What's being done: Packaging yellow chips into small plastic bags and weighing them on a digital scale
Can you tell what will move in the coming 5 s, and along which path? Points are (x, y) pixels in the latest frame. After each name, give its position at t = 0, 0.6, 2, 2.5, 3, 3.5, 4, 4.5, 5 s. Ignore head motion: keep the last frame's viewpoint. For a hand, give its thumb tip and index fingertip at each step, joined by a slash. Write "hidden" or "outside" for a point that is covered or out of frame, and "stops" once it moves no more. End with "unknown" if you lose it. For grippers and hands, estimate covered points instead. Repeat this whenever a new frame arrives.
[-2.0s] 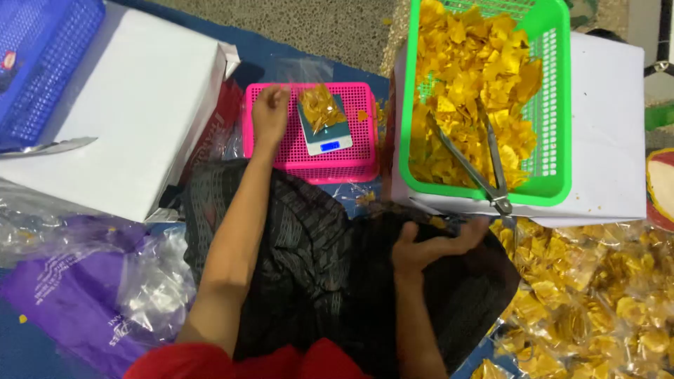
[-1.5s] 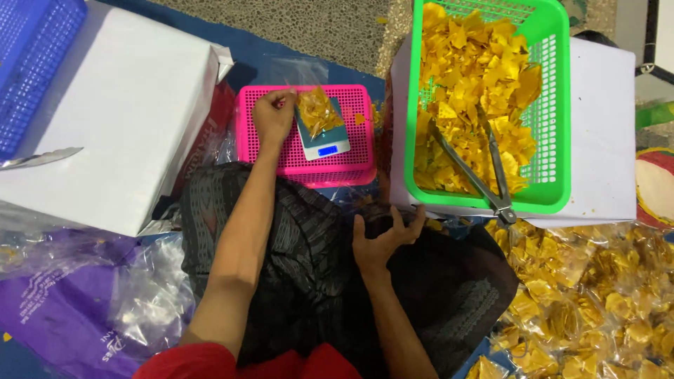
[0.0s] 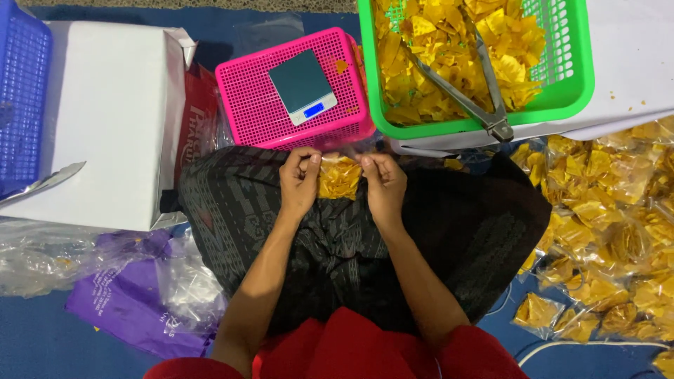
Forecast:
left hand: (314, 156)/(319, 154) (336, 164)/(339, 145) (315, 152)/(316, 153) (314, 157)/(314, 158) (317, 158)/(317, 162) (313, 156)/(314, 149) (335, 166)/(336, 156) (319, 153)/(329, 168) (315, 153)/(326, 161)
right hand: (364, 158)/(361, 157) (365, 157)/(363, 155) (364, 161)/(358, 159) (366, 158)/(362, 159) (366, 164)/(358, 165) (352, 164)/(354, 155) (353, 161)/(358, 157) (360, 155)/(359, 154) (344, 165)/(346, 159)

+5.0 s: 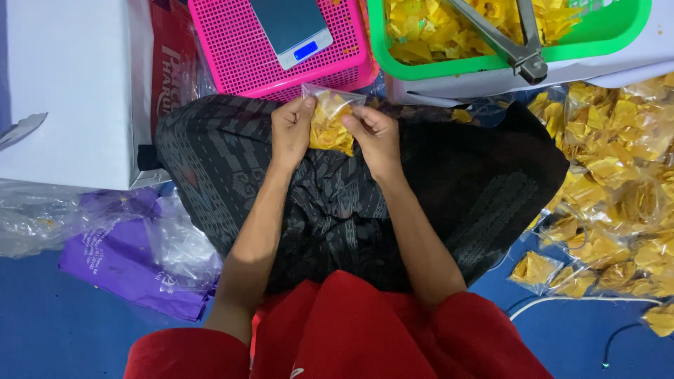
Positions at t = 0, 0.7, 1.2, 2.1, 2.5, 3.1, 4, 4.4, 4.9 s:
left hand: (309, 101)/(321, 111) (335, 112)/(323, 107) (311, 104)/(321, 114) (311, 104)/(321, 111) (315, 104)/(318, 103) (301, 94)/(316, 88) (171, 244)/(172, 244) (177, 249)/(155, 250) (178, 241)/(170, 235)
right hand: (342, 115)/(344, 107) (342, 117)/(345, 106) (367, 108)/(360, 133) (364, 106)/(354, 102) (354, 117)/(353, 100) (555, 181)/(525, 219) (345, 180)/(343, 154) (331, 171)/(329, 148) (224, 260)/(220, 221)

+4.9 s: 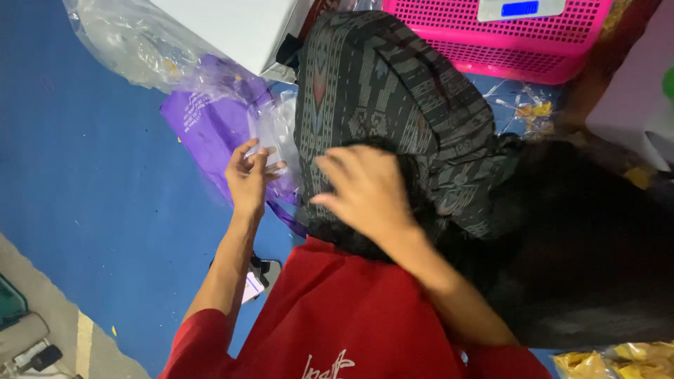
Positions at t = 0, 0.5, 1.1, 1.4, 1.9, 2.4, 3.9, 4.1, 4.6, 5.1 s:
small clear plastic bag: hidden hidden hidden (294, 155) (323, 137) (345, 132) (382, 95) (462, 82) (516, 93) (513, 114)
left hand: (264, 150)/(258, 140) (254, 151)/(244, 146) (292, 180)/(274, 154) (287, 175)/(275, 155) (322, 188)/(287, 157) (296, 160)/(301, 142) (367, 135)/(368, 85) (450, 69)/(453, 60) (504, 117)/(495, 119) (500, 106)/(500, 109)
right hand: (305, 199)/(318, 159) (277, 196)/(280, 167) (290, 174)/(280, 166) (310, 157)/(296, 150) (347, 128)/(331, 122) (378, 122)/(362, 120) (451, 114)/(444, 107) (490, 116)/(534, 80) (528, 112)/(524, 87) (499, 124)/(508, 126)

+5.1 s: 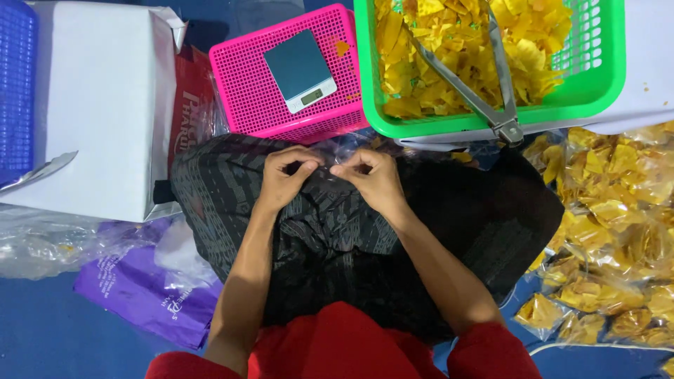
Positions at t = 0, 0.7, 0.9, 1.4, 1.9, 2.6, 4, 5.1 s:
small clear plastic bag: (335, 160) (326, 175) (328, 183) (330, 188) (327, 175) (338, 167) (353, 158) (358, 162)
left hand: (319, 160)/(321, 161) (319, 162)/(320, 162) (326, 170)/(319, 169) (316, 156)/(319, 170) (318, 163)/(319, 162) (343, 187)/(340, 172) (361, 200)/(368, 156) (361, 189)/(379, 147)
right hand: (333, 169)/(341, 167) (323, 182)/(332, 158) (330, 168)/(327, 161) (327, 171)/(338, 174) (322, 183)/(329, 171) (352, 162)/(349, 162) (346, 178)/(346, 171) (355, 193)/(336, 171)

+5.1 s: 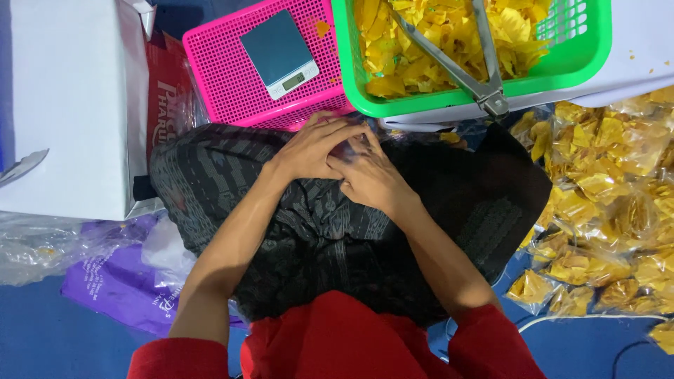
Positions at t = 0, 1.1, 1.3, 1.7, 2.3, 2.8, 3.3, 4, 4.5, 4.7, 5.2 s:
small clear plastic bag: (345, 145) (305, 148) (301, 145) (286, 155) (276, 166) (314, 7) outside (445, 2) (466, 4) (462, 1) outside
metal tongs: (464, 58) outside outside outside outside outside outside outside outside outside outside
left hand: (350, 173)/(366, 128) (310, 156)/(307, 105) (305, 152)/(306, 104) (280, 152)/(291, 107) (267, 164)/(281, 118) (318, 20)/outside outside outside (433, 37)/(426, 20) (409, 21)/(410, 23) outside
right hand: (344, 177)/(323, 156) (448, 42)/outside (454, 38)/outside outside outside outside outside outside outside outside (556, 9)/outside

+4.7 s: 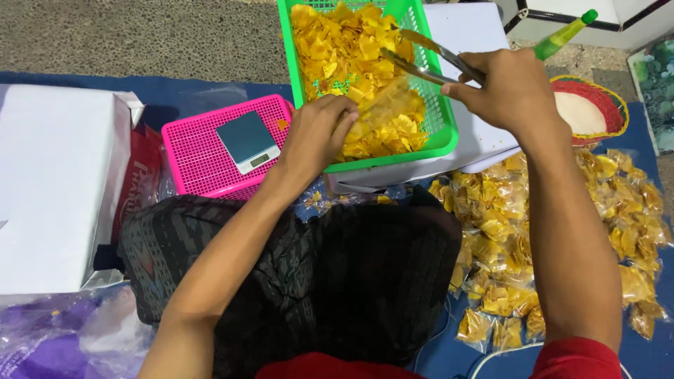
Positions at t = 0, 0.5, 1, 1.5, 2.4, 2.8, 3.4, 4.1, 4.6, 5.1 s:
small clear plastic bag: (381, 105) (341, 62) (262, 98) (229, 117) (288, 101) (357, 54) (373, 67) (342, 59) (186, 72) (225, 91)
metal tongs: (434, 63) (430, 87) (394, 69) (395, 59) (397, 55) outside (468, 15) outside (396, 65) (363, 55)
left hand: (353, 115)/(354, 116) (297, 94)/(303, 95) (217, 124)/(237, 93) (250, 170)/(242, 107) (316, 157)/(303, 96) (368, 103)/(363, 42) (377, 120)/(373, 46) (359, 100)/(336, 29) (226, 110)/(192, 45) (249, 129)/(236, 71)
right hand: (445, 89)/(466, 86) (431, 112)/(452, 76) (403, 90)/(417, 60) (425, 79)/(421, 44) (404, 75)/(411, 59) (497, 22)/outside (513, 43)/(499, 15) (528, 10)/outside (424, 79)/(415, 47) (385, 72)/(381, 46)

